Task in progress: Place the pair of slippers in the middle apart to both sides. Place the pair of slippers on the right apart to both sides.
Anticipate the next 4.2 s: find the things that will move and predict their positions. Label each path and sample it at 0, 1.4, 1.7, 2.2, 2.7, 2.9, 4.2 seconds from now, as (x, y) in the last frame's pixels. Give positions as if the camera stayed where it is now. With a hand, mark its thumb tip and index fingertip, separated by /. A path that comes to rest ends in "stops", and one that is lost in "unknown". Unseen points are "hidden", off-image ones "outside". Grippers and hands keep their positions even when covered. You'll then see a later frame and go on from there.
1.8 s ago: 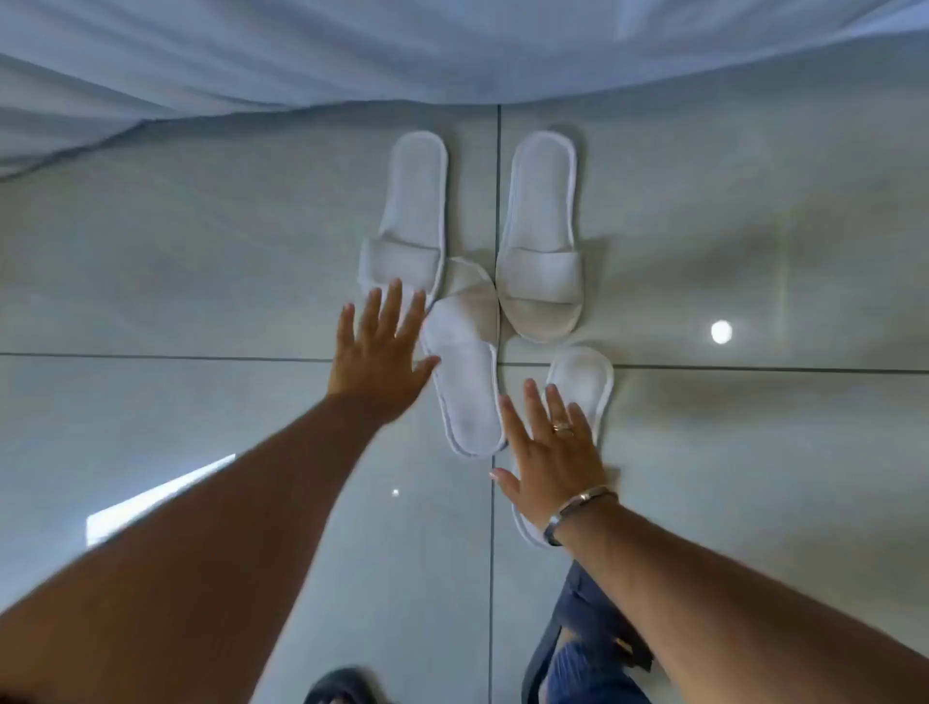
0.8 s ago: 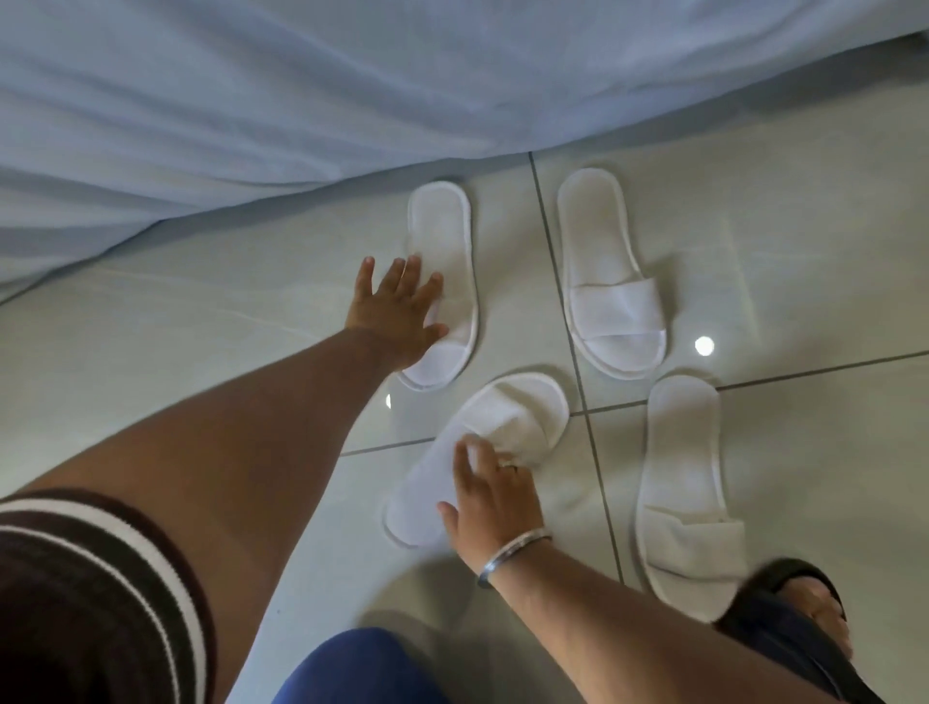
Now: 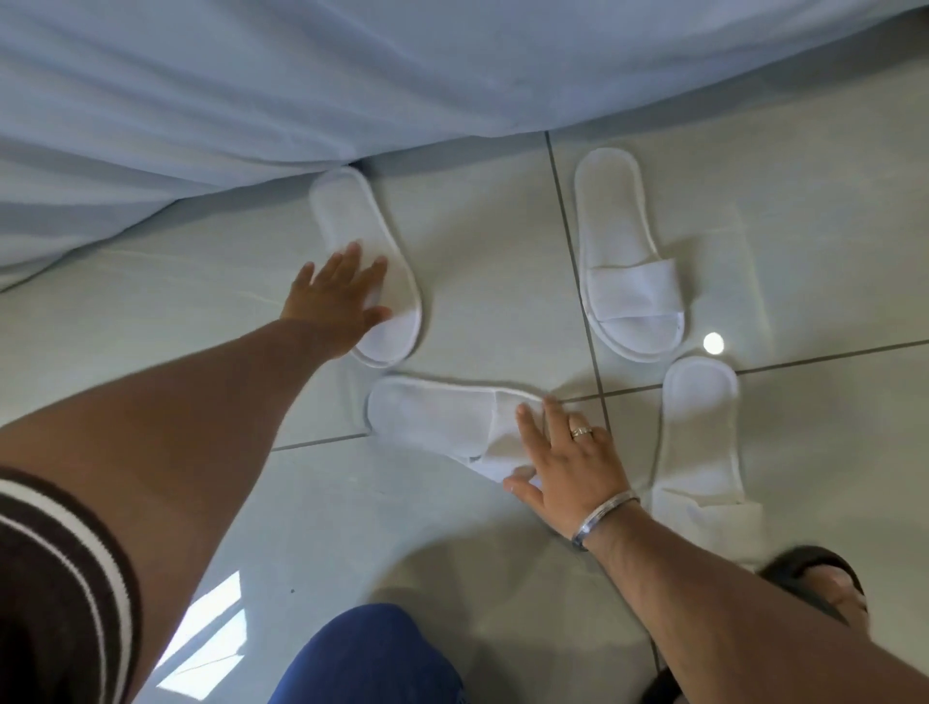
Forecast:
white slipper: (366, 266) (392, 330) (386, 324) stops
white slipper: (472, 428) (470, 317) (468, 316) (462, 315) (470, 312) (486, 301) (765, 218)
white slipper: (626, 255) (626, 255) (626, 255) (626, 255) (621, 254) (634, 255) (893, 198)
left hand: (385, 306)/(378, 254) (410, 410)/(403, 321) (368, 375)/(325, 307) (384, 375)/(354, 309) (489, 367)/(470, 293) (505, 357)/(491, 280) (577, 302)/(547, 235)
right hand: (512, 485)/(533, 413) (494, 413)/(509, 343) (515, 400)/(538, 331) (483, 390)/(503, 317) (610, 326)/(621, 259) (631, 325)/(652, 262) (693, 467)/(672, 392)

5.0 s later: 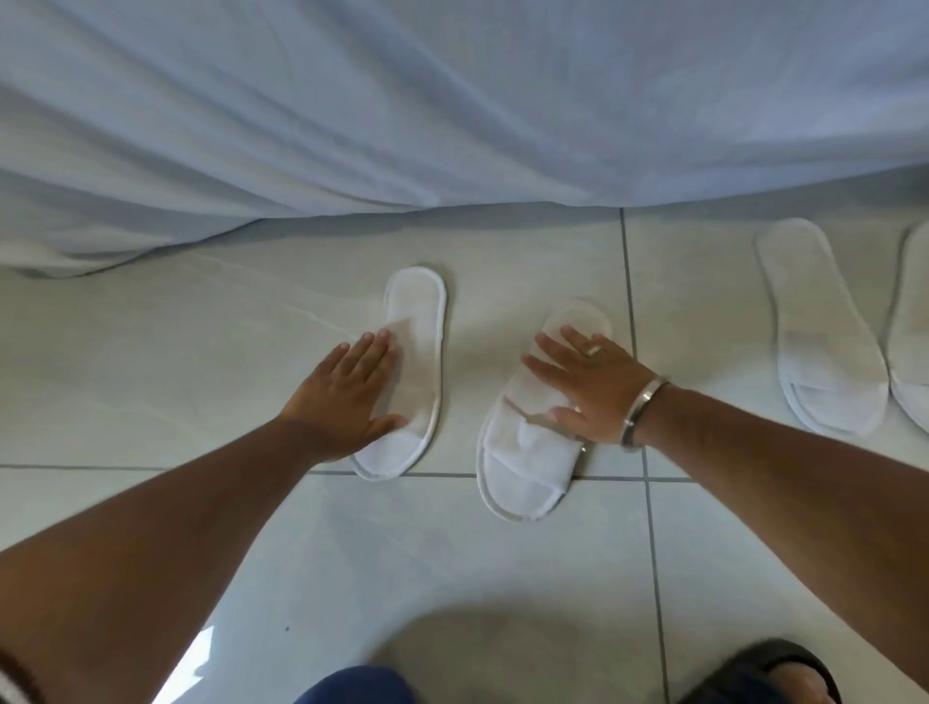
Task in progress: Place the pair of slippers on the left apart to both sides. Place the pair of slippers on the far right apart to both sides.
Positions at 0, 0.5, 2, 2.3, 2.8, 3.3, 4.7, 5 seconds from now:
white slipper: (405, 373) (411, 369) (366, 385) (376, 371) (318, 377) stops
white slipper: (820, 328) (820, 328) (820, 328) (820, 328) hidden hidden (862, 267) (871, 271)
white slipper: (913, 327) (913, 327) hidden hidden hidden hidden (913, 522) (824, 438)
white slipper: (541, 412) (545, 408) (481, 361) (454, 362) (388, 367) (398, 352) stops
left hand: (404, 416)/(389, 343) (432, 424)/(411, 347) (391, 442)/(363, 362) (393, 441)/(379, 349) (338, 453)/(317, 359) (349, 438)/(323, 352) (882, 330)/(839, 258) (886, 308)/(848, 256)
right hand: (546, 412)/(527, 348) (546, 489)/(553, 417) (478, 451)/(482, 382) (438, 449)/(440, 375) (377, 456)/(361, 379) (400, 445)/(396, 365) outside (844, 544)/(823, 467)

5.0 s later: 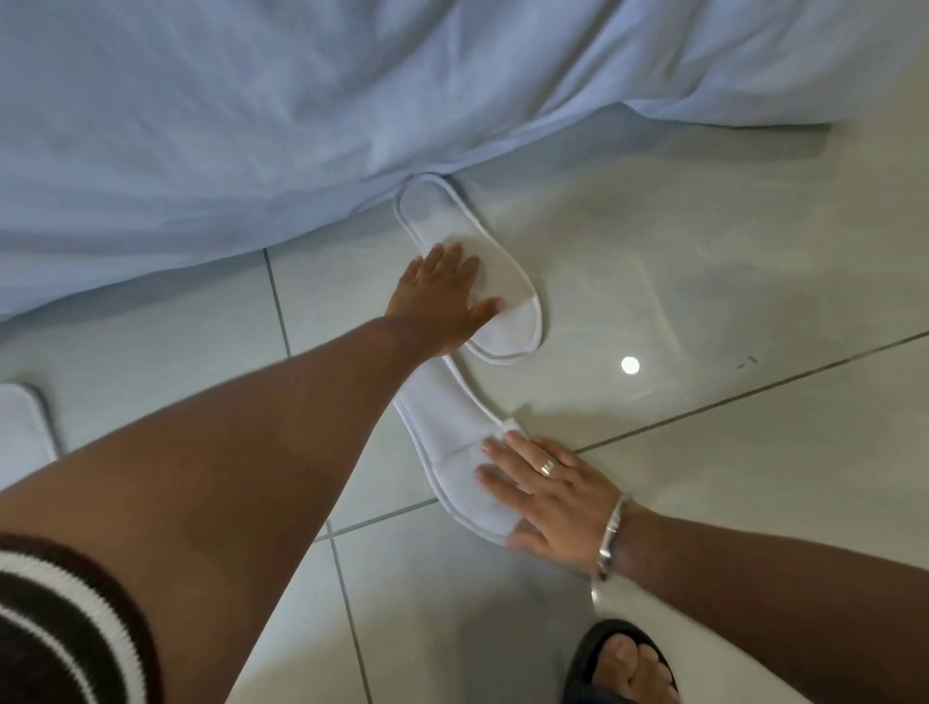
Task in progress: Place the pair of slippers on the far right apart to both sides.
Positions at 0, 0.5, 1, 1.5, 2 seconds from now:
white slipper: (470, 269) (469, 267) (597, 337) (620, 316) (617, 319)
white slipper: (464, 443) (437, 384) (477, 353) (542, 348) (540, 347)
left hand: (497, 299)/(472, 252) (449, 416)/(407, 353) (504, 417)/(456, 325) (553, 429)/(525, 317) (557, 426)/(526, 316)
right hand: (509, 536)/(486, 464) (503, 366)/(502, 303) (623, 425)/(628, 376) (635, 399)/(629, 348) (634, 407)/(633, 352)

